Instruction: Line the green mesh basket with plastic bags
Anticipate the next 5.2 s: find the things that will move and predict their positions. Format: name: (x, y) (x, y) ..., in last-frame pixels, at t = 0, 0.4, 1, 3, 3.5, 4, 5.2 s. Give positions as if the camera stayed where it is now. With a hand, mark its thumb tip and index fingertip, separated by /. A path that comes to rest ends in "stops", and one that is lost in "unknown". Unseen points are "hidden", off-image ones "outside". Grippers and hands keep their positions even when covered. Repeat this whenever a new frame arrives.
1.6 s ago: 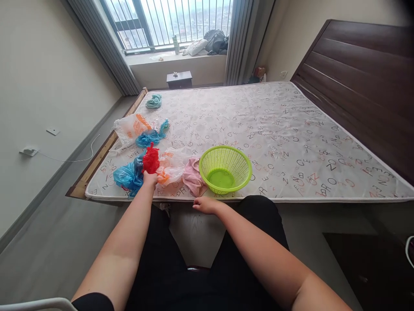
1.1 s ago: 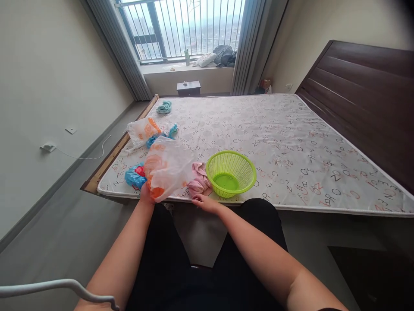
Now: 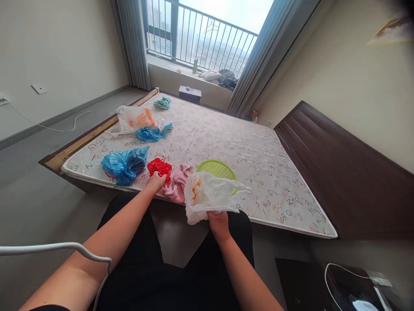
green mesh basket: (219, 173) (219, 173) (219, 173) (219, 173) (205, 182) (201, 196) (194, 208)
white plastic bag with orange print: (210, 195) (187, 204) (185, 196) (212, 181) (202, 183) (202, 197) (199, 207)
left hand: (169, 176)/(164, 174) (181, 204)/(180, 195) (162, 185)/(165, 191) (197, 191)/(198, 191) (183, 189)/(183, 180) (181, 201)/(184, 190) (182, 194)/(190, 187)
right hand: (205, 207)/(207, 201) (192, 213)/(190, 210) (212, 203)/(206, 199) (225, 188)/(230, 179) (207, 207)/(209, 192) (221, 198)/(220, 192) (215, 183)/(210, 188)

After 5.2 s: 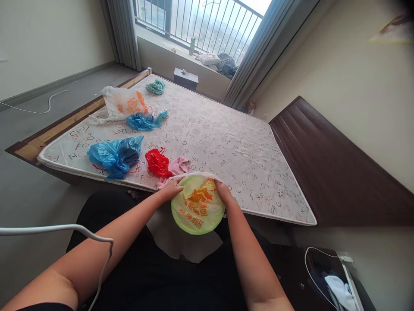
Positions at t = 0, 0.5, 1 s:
green mesh basket: (198, 206) (198, 199) (203, 198)

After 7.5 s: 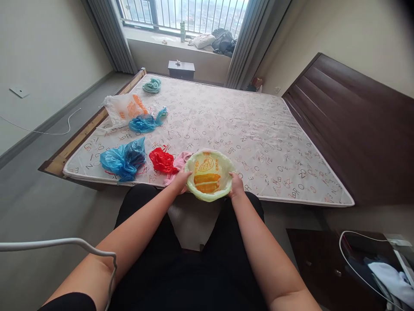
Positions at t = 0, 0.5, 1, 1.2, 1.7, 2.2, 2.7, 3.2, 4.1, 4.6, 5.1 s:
green mesh basket: (209, 176) (211, 172) (203, 167) (203, 166) (203, 165) (203, 165) (202, 165) (199, 165) stops
white plastic bag with orange print: (209, 175) (210, 172) (203, 166) (202, 166) (202, 165) (202, 164) (201, 164) (200, 164) (199, 156) stops
red plastic bag: (163, 162) (163, 162) (163, 162) (163, 162) (163, 162) (163, 162) (163, 162) (162, 159) (197, 168) stops
left hand: (195, 171)/(193, 161) (193, 162)/(195, 159) (186, 163)/(186, 156) (186, 164)/(187, 158) (186, 163)/(186, 158) (186, 162)/(185, 157) (181, 159)/(182, 161) (164, 164)/(162, 161) (186, 172)/(192, 170) (179, 159)/(179, 157) (182, 159)/(181, 154)
right hand: (229, 172)/(229, 171) (231, 172)/(234, 167) (222, 167)/(224, 161) (221, 166)/(223, 160) (222, 164)/(224, 159) (222, 164)/(224, 159) (222, 163)/(223, 159) (221, 162)/(222, 158) stops

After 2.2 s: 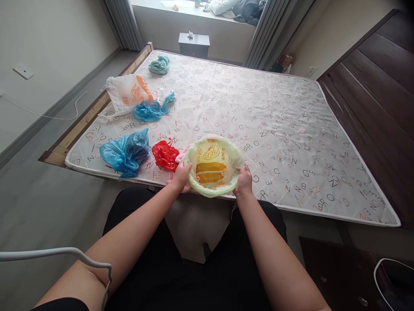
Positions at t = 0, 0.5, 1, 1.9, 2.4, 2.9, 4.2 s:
white plastic bag with orange print: (212, 166) (212, 166) (210, 165) (210, 158) (206, 156) stops
red plastic bag: (166, 155) (166, 155) (167, 154) (205, 170) stops
left hand: (193, 163)/(193, 156) (187, 159)/(189, 160) (168, 161)/(166, 157) (192, 176)/(200, 175) (185, 160)/(185, 155) (189, 159)/(188, 152) (187, 161)/(185, 154)
right hand: (238, 168)/(240, 161) (237, 167)/(238, 161) (236, 166)/(238, 159) (232, 166)/(235, 158) (231, 165)/(234, 158) (232, 166)/(234, 159) (229, 168)/(231, 159)

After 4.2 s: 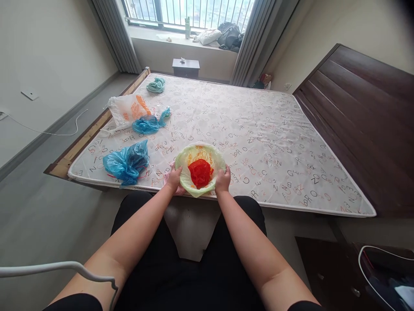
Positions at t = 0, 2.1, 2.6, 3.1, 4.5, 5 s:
left hand: (183, 166)/(181, 160) (180, 180)/(177, 184) (180, 179)/(175, 184) (164, 181)/(156, 189) (113, 193)/(113, 195) (114, 199)/(108, 209)
right hand: (220, 171)/(222, 163) (224, 169)/(225, 173) (228, 169)/(229, 177) (241, 169)/(239, 182) unknown

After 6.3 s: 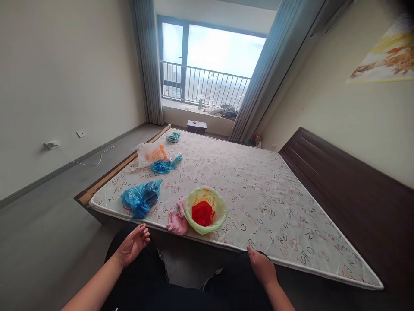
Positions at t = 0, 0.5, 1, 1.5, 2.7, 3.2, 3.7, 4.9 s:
green mesh basket: (206, 211) (206, 211) (206, 211) (206, 211) (205, 243) (212, 217) (210, 221) (208, 216)
white plastic bag with orange print: (206, 204) (206, 204) (206, 204) (206, 204) (206, 245) (213, 229) (204, 221) (210, 214)
left hand: (146, 228)/(144, 227) (146, 228)/(145, 227) (148, 228)/(148, 226) (155, 228)/(155, 228) unknown
right hand: (248, 248)/(247, 257) (250, 250)/(249, 258) (248, 248)/(248, 255) (232, 229)/(231, 231) (225, 248)/(223, 241) (226, 239)/(227, 234) (229, 229)/(226, 228) (235, 225)/(238, 227)

